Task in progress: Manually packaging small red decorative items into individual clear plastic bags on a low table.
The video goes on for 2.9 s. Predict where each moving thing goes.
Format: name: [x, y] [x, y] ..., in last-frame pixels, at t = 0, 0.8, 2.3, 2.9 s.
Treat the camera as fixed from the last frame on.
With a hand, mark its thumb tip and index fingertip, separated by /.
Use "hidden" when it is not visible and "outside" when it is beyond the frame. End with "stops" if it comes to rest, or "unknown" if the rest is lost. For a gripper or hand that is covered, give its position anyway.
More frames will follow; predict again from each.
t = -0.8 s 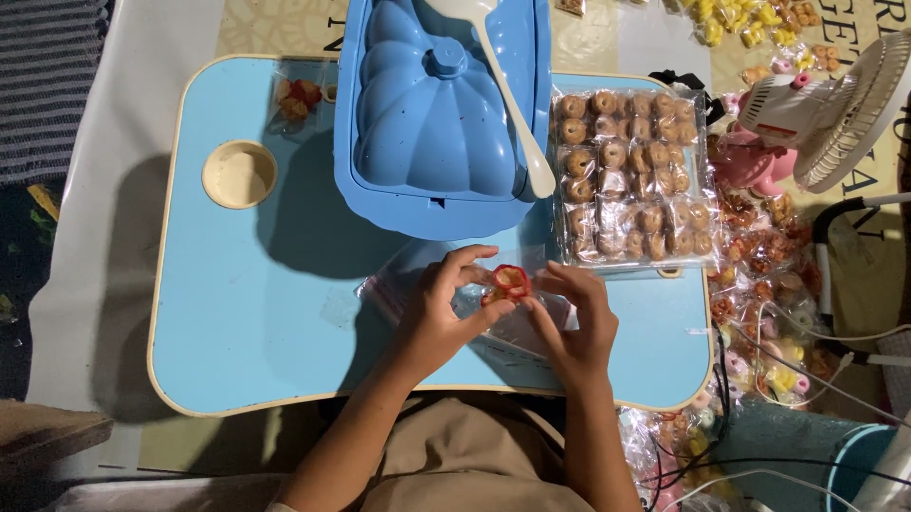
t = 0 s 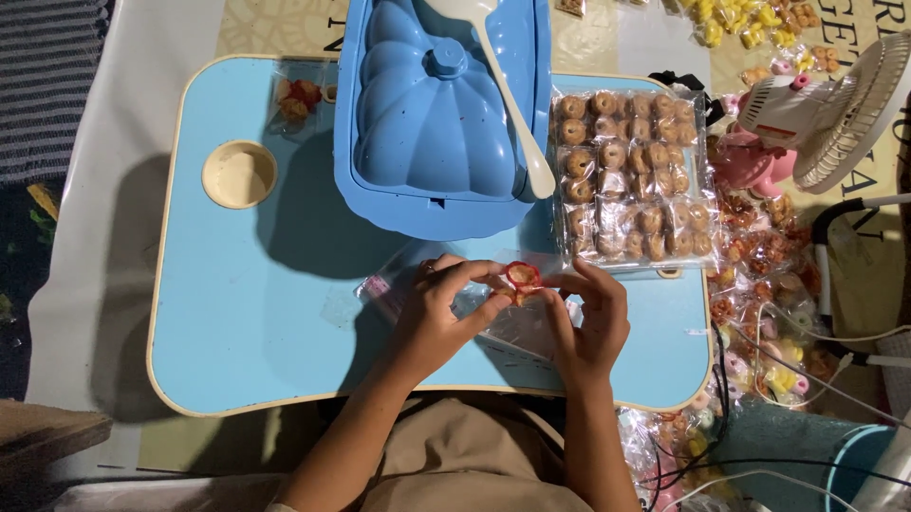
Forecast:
small clear plastic bag: [532, 277] [531, 278] [525, 278] [514, 288]
right hand: [544, 291]/[578, 260] [544, 291]/[578, 261] [524, 300]/[565, 255] [519, 304]/[558, 258]

